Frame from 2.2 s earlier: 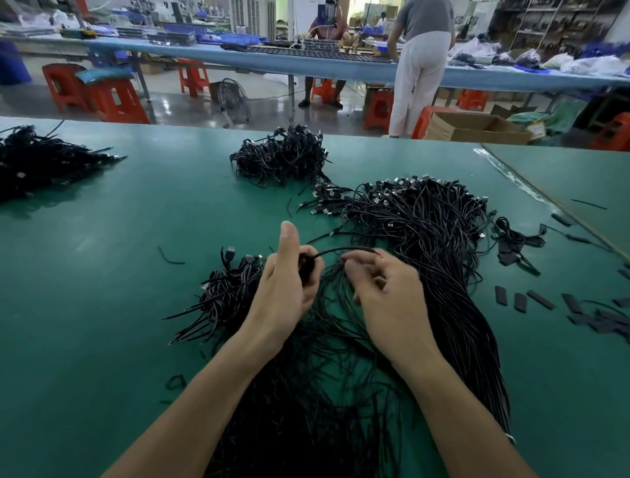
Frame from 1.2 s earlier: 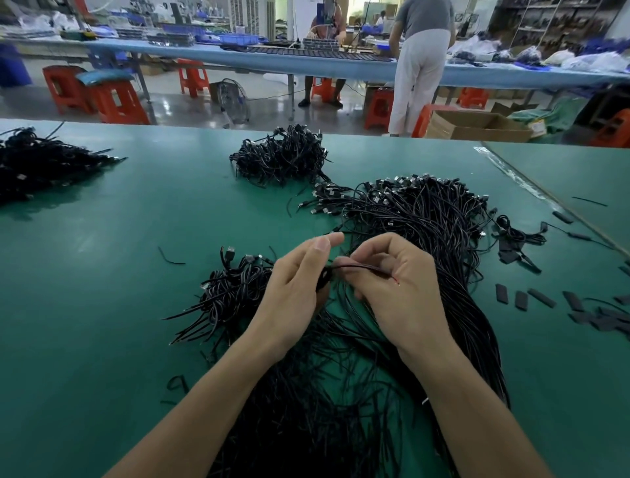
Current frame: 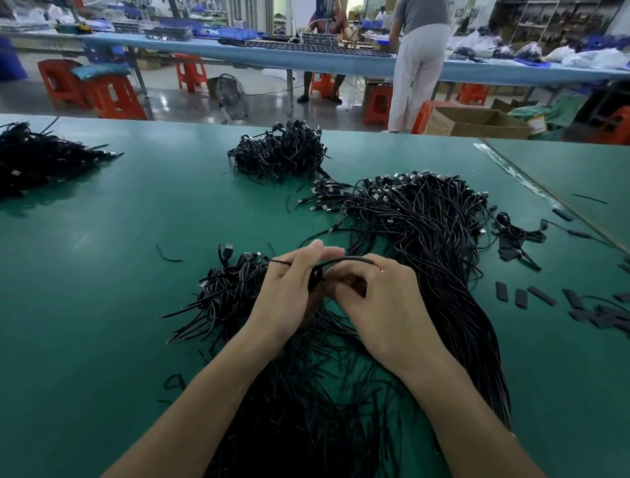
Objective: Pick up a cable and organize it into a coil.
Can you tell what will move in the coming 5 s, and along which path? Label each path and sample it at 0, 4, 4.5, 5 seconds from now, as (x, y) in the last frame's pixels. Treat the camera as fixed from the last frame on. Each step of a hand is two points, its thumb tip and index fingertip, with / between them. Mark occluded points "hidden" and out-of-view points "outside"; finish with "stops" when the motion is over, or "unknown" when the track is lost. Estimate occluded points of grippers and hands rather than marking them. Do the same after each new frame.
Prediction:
black USB cable: (315, 277) (309, 288) (308, 296) (307, 303)
left hand: (316, 245)/(346, 258) (321, 262)/(326, 294) unknown

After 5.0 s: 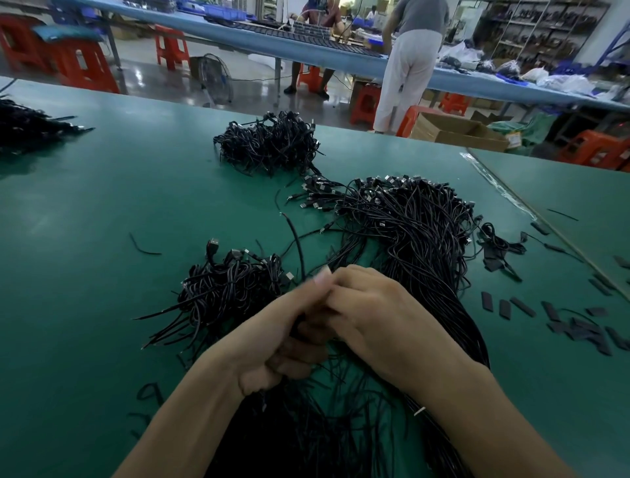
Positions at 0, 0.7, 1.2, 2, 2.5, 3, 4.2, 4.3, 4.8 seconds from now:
black USB cable: (309, 313) (312, 321) (314, 330) (312, 344) (337, 302) (343, 292) (342, 269) (342, 261) (328, 276)
left hand: (331, 273)/(319, 320) (342, 366)/(342, 346) (345, 367)/(344, 345) (342, 324)/(354, 326) (342, 305)/(354, 297) (349, 287)/(363, 290) (341, 274)/(356, 273) (342, 275)/(350, 267) (324, 278)/(331, 250)
right hand: (321, 311)/(314, 310) (319, 328)/(317, 332) (322, 329)/(314, 333) (335, 303)/(330, 307) (349, 282)/(342, 274) (361, 266)/(356, 266) (357, 253)/(355, 256) (357, 254)/(355, 257) (334, 273)/(348, 275)

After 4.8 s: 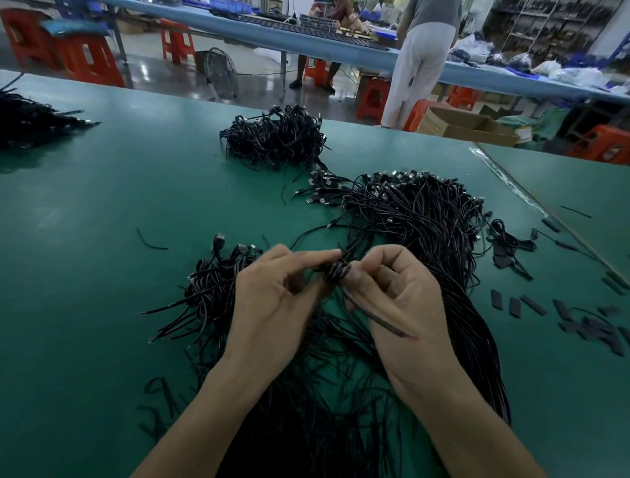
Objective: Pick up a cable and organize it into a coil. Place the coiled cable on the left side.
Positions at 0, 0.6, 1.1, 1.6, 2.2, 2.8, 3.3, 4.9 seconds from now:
black USB cable: (337, 272) (339, 279) (352, 264) (342, 260) (358, 276) (353, 263) (352, 287) (247, 257)
left hand: (332, 274)/(340, 246) (349, 292)/(348, 245) (356, 282)/(363, 298) (347, 275)/(359, 268) (358, 302)/(377, 302) (347, 270)/(361, 288) (356, 303)/(361, 258) (258, 265)/(284, 273)
right hand: (343, 269)/(358, 271) (348, 277)/(371, 282) (362, 258)/(384, 266) (345, 276)/(363, 290) (369, 264)/(393, 276) (356, 273)/(374, 285) (359, 284)/(383, 292) (409, 289)/(397, 295)

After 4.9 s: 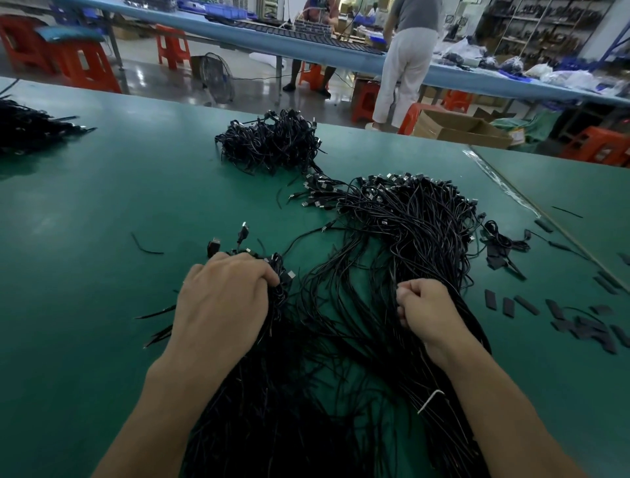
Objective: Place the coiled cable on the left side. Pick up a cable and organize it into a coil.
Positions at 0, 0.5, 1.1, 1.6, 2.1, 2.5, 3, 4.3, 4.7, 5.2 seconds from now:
black USB cable: (398, 284) (383, 240) (351, 261) (405, 277) (374, 271) (356, 248) (374, 248) (340, 269) (338, 274) (314, 266)
left hand: (252, 269)/(278, 277) (354, 292)/(351, 218) (349, 214)/(370, 254) (420, 233)/(385, 272) (368, 268)/(366, 270) (317, 181)/(341, 232) (371, 231)/(357, 239) (345, 153)/(382, 209) (339, 205)/(365, 224) (280, 177)/(318, 180)
right hand: (403, 290)/(392, 297) (397, 222)/(377, 233) (363, 266)/(402, 308) (419, 263)/(414, 291) (380, 252)/(394, 307) (393, 268)/(426, 318) (377, 291)/(375, 244) (347, 258)/(338, 306) (335, 297)/(353, 329) (346, 298)/(350, 325)

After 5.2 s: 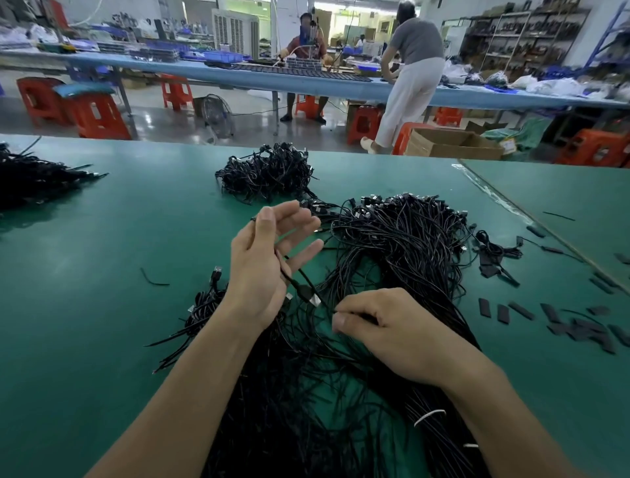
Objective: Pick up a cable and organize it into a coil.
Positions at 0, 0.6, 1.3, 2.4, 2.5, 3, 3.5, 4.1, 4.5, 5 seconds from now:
black USB cable: (300, 286) (334, 292) (333, 307) (320, 318) (317, 318) (301, 324) (315, 322) (289, 278) (286, 279) (321, 285)
black twist tie: hidden hidden hidden hidden hidden hidden hidden hidden (314, 342) (322, 249)
left hand: (266, 209)/(300, 209) (351, 253)/(344, 318) (345, 245)/(372, 264) (334, 273)/(338, 321) (337, 273)/(343, 331) (328, 274)/(295, 318) (313, 260)/(357, 330) (288, 250)/(285, 297) (279, 242)/(292, 298) (320, 253)/(329, 292)
right hand: (332, 314)/(337, 338) (351, 269)/(349, 284) (336, 301)/(365, 333) (325, 303)/(327, 318) (331, 298)/(337, 307) (320, 295)/(339, 298) (313, 284)/(332, 289) (306, 389)/(306, 384) (325, 367)/(315, 354) (344, 260)/(327, 251)

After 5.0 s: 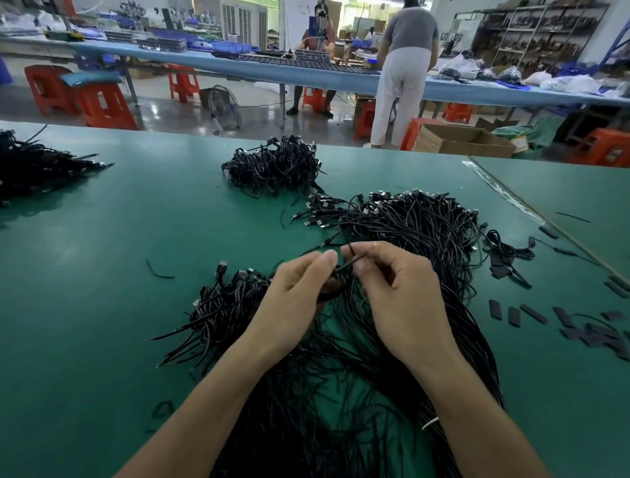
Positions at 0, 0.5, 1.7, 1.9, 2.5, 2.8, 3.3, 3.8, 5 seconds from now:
black USB cable: (331, 283) (332, 271) (323, 309) (335, 318) (338, 320) (338, 319) (332, 304) (355, 251) (353, 261)
black twist tie: (333, 246) (309, 259) (322, 289) hidden hidden hidden hidden hidden hidden
left hand: (331, 250)/(340, 291) (315, 236)/(347, 266) (334, 272)/(336, 330) (377, 356)/(345, 348) (357, 345)/(331, 334) (357, 342)/(335, 341) (353, 316)/(352, 320) (355, 255)/(355, 248) (352, 260)/(334, 255)
right hand: (355, 258)/(338, 248) (335, 281)/(337, 257) (328, 287)/(333, 296) (331, 296)/(335, 299) (327, 301)/(331, 306) (331, 299)/(333, 294) (333, 290)/(336, 298) (356, 255)/(350, 263) (356, 258)/(350, 269)

